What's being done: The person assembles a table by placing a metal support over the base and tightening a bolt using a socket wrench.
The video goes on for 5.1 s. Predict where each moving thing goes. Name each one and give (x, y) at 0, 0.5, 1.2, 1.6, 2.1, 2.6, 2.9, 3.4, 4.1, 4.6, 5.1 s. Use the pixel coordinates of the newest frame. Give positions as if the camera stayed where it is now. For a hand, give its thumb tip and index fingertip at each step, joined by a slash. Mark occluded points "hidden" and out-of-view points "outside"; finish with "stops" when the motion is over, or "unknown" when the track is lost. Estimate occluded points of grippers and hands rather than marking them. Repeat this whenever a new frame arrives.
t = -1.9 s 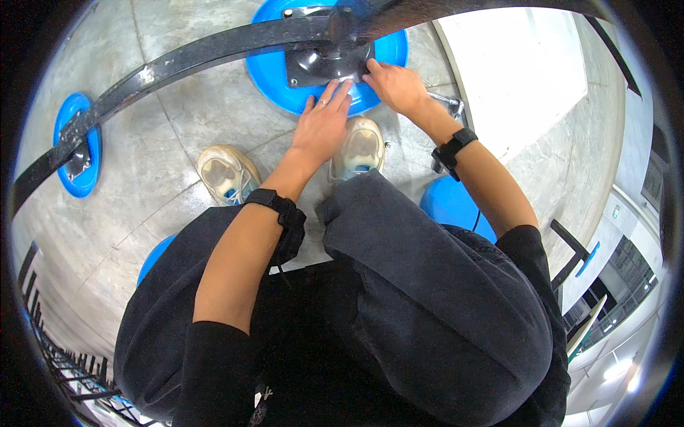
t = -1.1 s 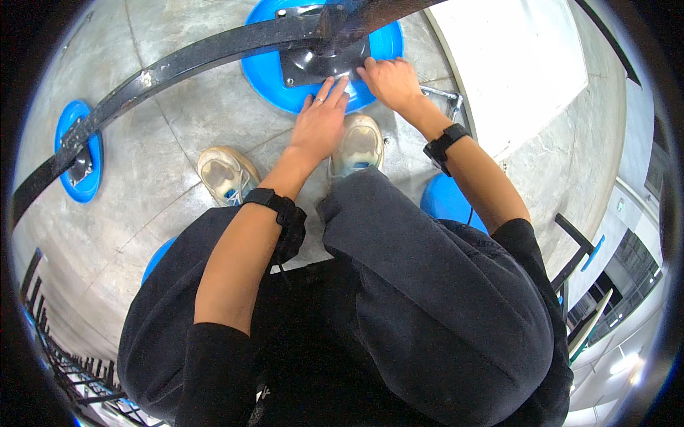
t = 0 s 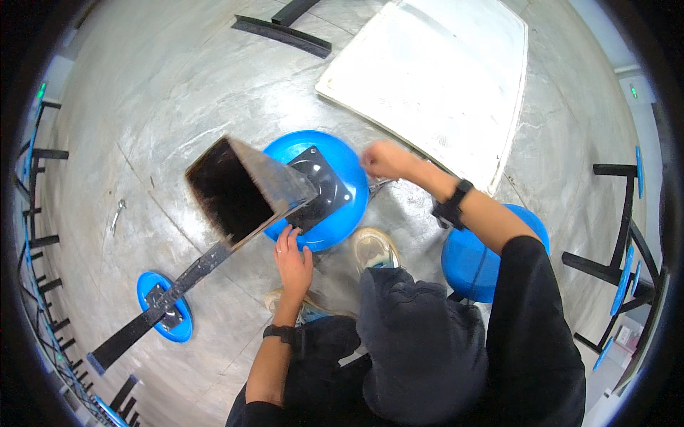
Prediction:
small silver bolt: (354, 191) (313, 147) (311, 150) (311, 150) (306, 152) (304, 151) hidden hidden hidden (311, 147) hidden
left hand: (307, 247)/(298, 229) (312, 245)/(299, 226) (313, 236)/(304, 216) (314, 236)/(306, 216) (311, 234)/(303, 214) (312, 234)/(303, 215) (315, 234)/(307, 214) (311, 235)/(302, 215) (311, 230)/(304, 210) (304, 247)/(291, 230) (310, 252)/(299, 238)
right hand: (368, 168)/(368, 169) (320, 156)/(319, 151) (314, 156)/(311, 152) (313, 156)/(315, 151) (307, 157)/(316, 150) (311, 157)/(312, 149) (316, 155)/(315, 150) (310, 155)/(315, 156) (311, 159)/(313, 160) (397, 183)/(409, 178) (353, 214)/(355, 205)

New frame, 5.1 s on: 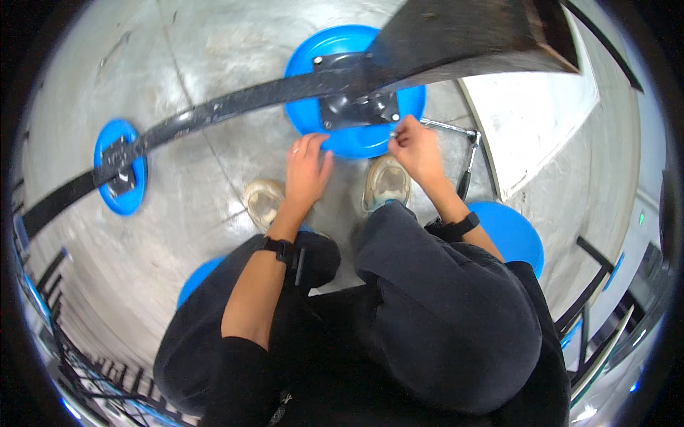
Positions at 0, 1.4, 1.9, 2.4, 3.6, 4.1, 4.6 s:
small silver bolt: (392, 135) (329, 126) (328, 125) (326, 127) hidden hidden hidden
right hand: (393, 139)/(399, 132) (335, 130)/(330, 125) (338, 127)/(335, 121) (333, 129)/(343, 124) (333, 126)/(343, 123) (333, 126)/(343, 117) (331, 132)/(335, 131)

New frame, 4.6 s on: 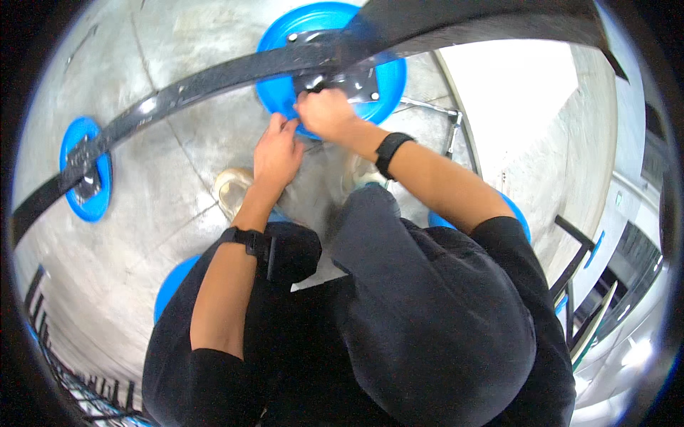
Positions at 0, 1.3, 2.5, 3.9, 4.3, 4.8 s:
chrome socket wrench: (456, 116) (475, 99) (469, 101) (469, 94) (463, 94) (471, 97)
left hand: (296, 142)/(298, 124) (429, 125)/(428, 100) (451, 102)/(441, 106) (446, 106)/(438, 107) (447, 110)/(441, 107) (447, 101)/(441, 103)
right hand: (307, 113)/(311, 113) (459, 100)/(468, 108) (450, 115)/(453, 114) (457, 94)/(451, 91) (435, 115)/(440, 119) (456, 94)/(453, 91)

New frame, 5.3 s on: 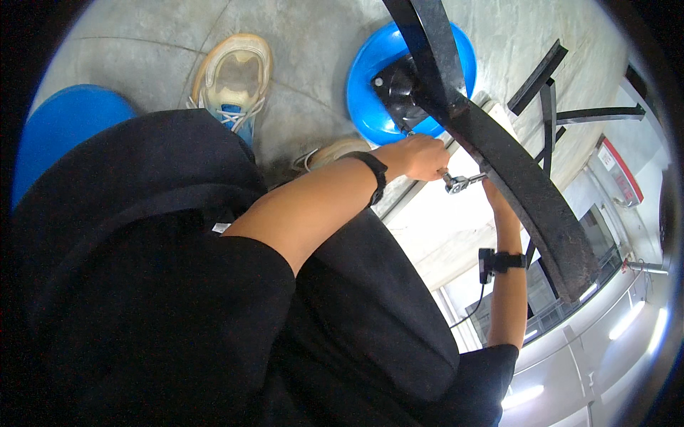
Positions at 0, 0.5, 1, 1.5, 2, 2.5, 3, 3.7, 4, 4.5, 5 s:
chrome socket wrench: (456, 185) (444, 185) (438, 168) (418, 143) (420, 147) (423, 169) (425, 153) (423, 167) (415, 172) (417, 175) (447, 176)
left hand: (434, 178)/(429, 174) (440, 171)/(425, 167) (432, 162)/(417, 153) (418, 154)/(418, 148) (419, 148)/(411, 141) (418, 180)/(425, 165) (419, 156)/(414, 147) (415, 164)/(413, 158) (416, 158)/(413, 157) (414, 173)/(417, 166) (377, 148)/(408, 124)
right hand: (487, 168)/(493, 162) (474, 177)/(478, 176) (473, 168)/(478, 163) (450, 169)/(451, 172) (444, 169)/(445, 172) (432, 180)/(436, 181) (430, 177)/(436, 171) (429, 189)/(434, 190) (418, 193)/(416, 191) (413, 178)/(414, 173) (442, 195)/(441, 186)

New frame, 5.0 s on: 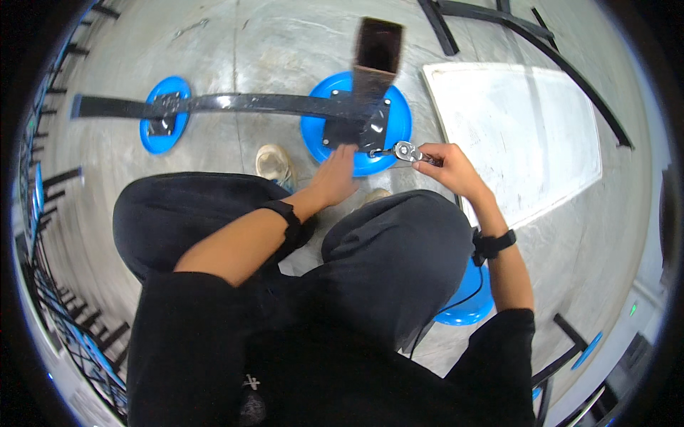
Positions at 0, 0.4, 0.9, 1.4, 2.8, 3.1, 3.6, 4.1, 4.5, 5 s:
chrome socket wrench: (407, 152) (388, 154) (380, 147) (382, 135) (402, 124) (391, 135) (390, 135) (394, 131) (399, 134) (392, 140)
left hand: (356, 180)/(356, 150) (385, 137)/(374, 156) (374, 131)/(368, 146) (368, 124)/(365, 139) (379, 126)/(375, 137) (378, 126)/(378, 136) (378, 124)/(378, 133) (380, 137)/(379, 138) (384, 138)/(381, 142) (387, 144)/(384, 145)
right hand: (419, 168)/(419, 163) (395, 173)/(390, 163) (384, 167)/(380, 158) (407, 143)/(403, 131) (415, 205)/(424, 205) (410, 203)/(410, 196) (400, 218)/(403, 215) (411, 175)/(416, 175) (411, 152)/(418, 147) (396, 162)/(395, 156)

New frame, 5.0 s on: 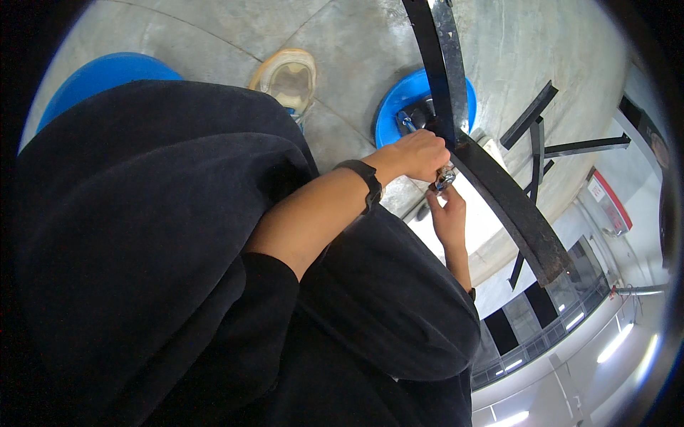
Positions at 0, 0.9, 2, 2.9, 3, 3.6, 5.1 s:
right hand: (431, 194)/(432, 188) (421, 191)/(412, 196) (428, 183)/(417, 191) (446, 177)/(448, 180) (441, 181)/(442, 184) (435, 185)/(430, 190) (438, 177)/(430, 181)

